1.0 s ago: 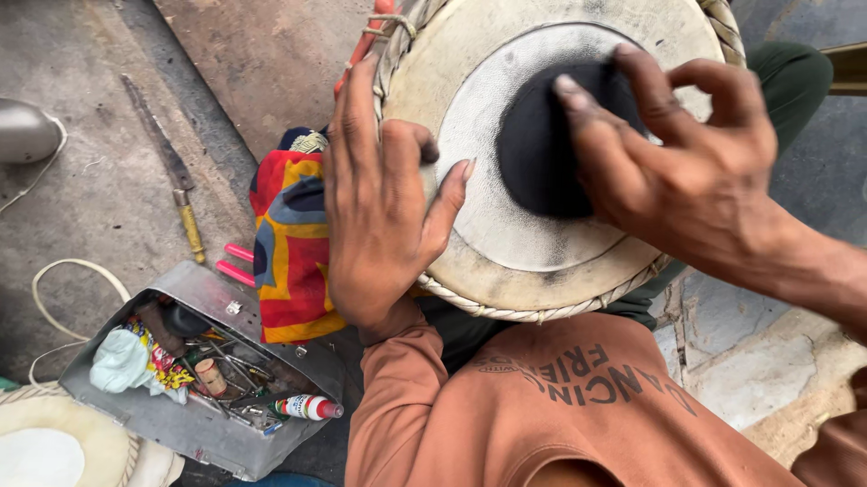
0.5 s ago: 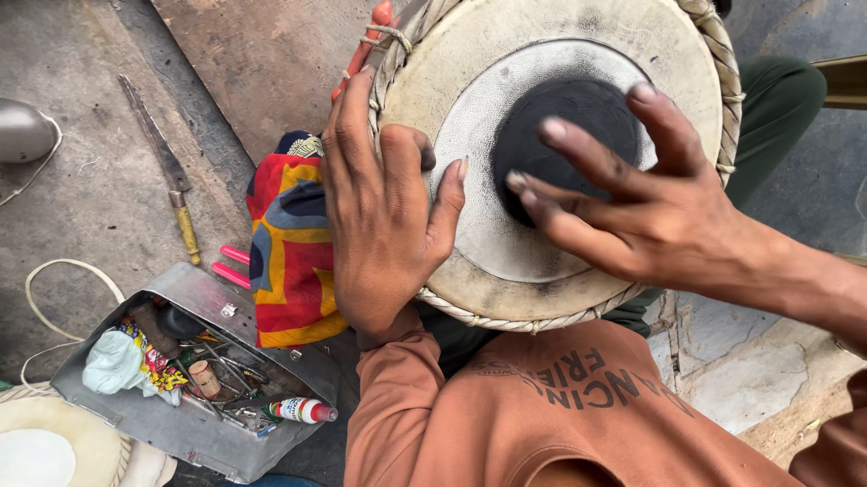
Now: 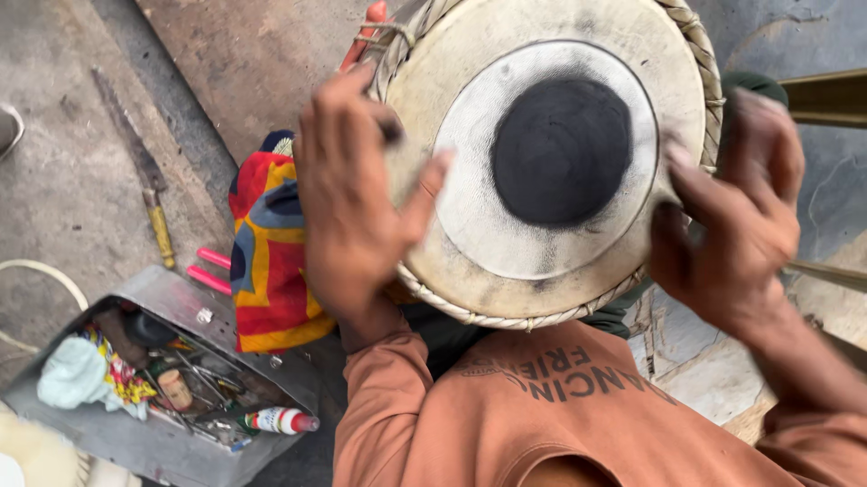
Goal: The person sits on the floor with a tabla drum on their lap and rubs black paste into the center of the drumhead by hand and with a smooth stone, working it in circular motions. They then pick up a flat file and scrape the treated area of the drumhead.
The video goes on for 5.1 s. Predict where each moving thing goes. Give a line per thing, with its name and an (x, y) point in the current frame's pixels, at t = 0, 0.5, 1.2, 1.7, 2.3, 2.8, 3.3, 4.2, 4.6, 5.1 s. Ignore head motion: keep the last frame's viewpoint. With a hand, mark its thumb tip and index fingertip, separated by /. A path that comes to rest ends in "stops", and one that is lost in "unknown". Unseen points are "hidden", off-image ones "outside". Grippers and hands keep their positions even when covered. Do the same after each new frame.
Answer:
tabla drum: (549, 156) (551, 156) (540, 148) (505, 120) (502, 122) (505, 147) stops
flexible flat metal file: hidden hidden hidden (70, 8) (115, 93) (489, 133) (549, 2) (508, 197) (505, 169) (502, 132)
left hand: (445, 154)/(389, 131) (418, 140)/(364, 167) (407, 133)/(356, 153) outside (125, 88)/(154, 106) (411, 290)/(396, 307) (341, 111)/(361, 52) (422, 305)/(434, 267) (369, 139)/(404, 70) (414, 256)/(432, 207)
right hand: (657, 177)/(667, 140) (643, 298)/(642, 260) (667, 241)/(707, 168) (603, 133)/(699, 26) (628, 117)/(748, 6) (653, 97)/(685, 58) (659, 26)/(656, 8) (619, 159)/(563, 154) (625, 61)/(597, 55) (624, 138)/(569, 120)

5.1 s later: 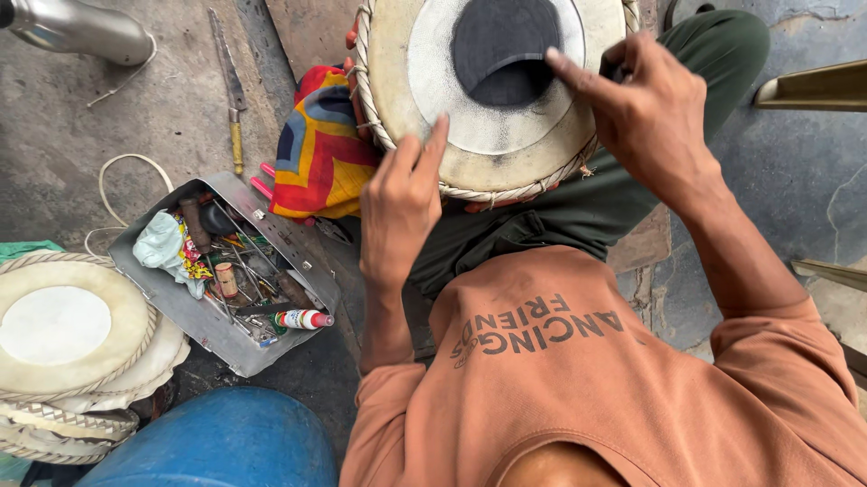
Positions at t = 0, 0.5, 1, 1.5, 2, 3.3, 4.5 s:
flexible flat metal file: (504, 62) (548, 133) (643, 124) (657, 126) (673, 104) (611, 50) (683, 84)
left hand: (427, 163)/(443, 114) (494, 204)/(488, 197) (611, 225)/(630, 193) (643, 207)/(664, 186) (653, 189)/(674, 178) (628, 144)/(609, 138) (618, 199)/(612, 181)
right hand: (608, 82)/(558, 56) (635, 118)/(644, 121) (587, 165)/(641, 180) (623, 167)/(734, 155) (631, 145)/(727, 134) (633, 87)/(627, 71) (732, 61)/(717, 56)

